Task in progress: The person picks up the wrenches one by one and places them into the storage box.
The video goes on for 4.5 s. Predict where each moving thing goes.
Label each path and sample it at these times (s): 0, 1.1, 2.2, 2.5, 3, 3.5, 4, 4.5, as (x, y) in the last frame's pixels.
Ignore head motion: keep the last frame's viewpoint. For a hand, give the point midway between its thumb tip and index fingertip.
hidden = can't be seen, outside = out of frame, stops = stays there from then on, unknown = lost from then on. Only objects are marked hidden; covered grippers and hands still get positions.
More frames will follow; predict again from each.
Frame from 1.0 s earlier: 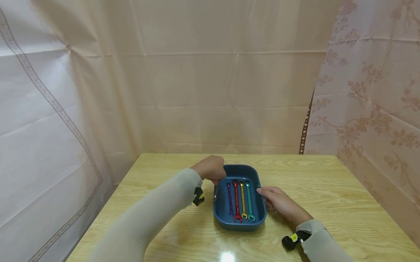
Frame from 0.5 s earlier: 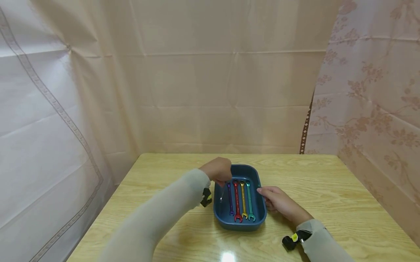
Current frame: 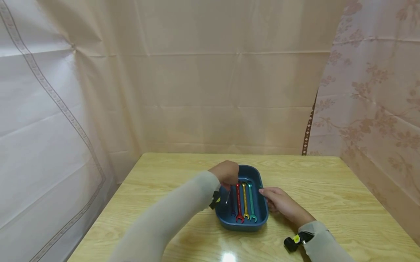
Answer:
small silver wrench: (228, 196) hidden (227, 204) stops

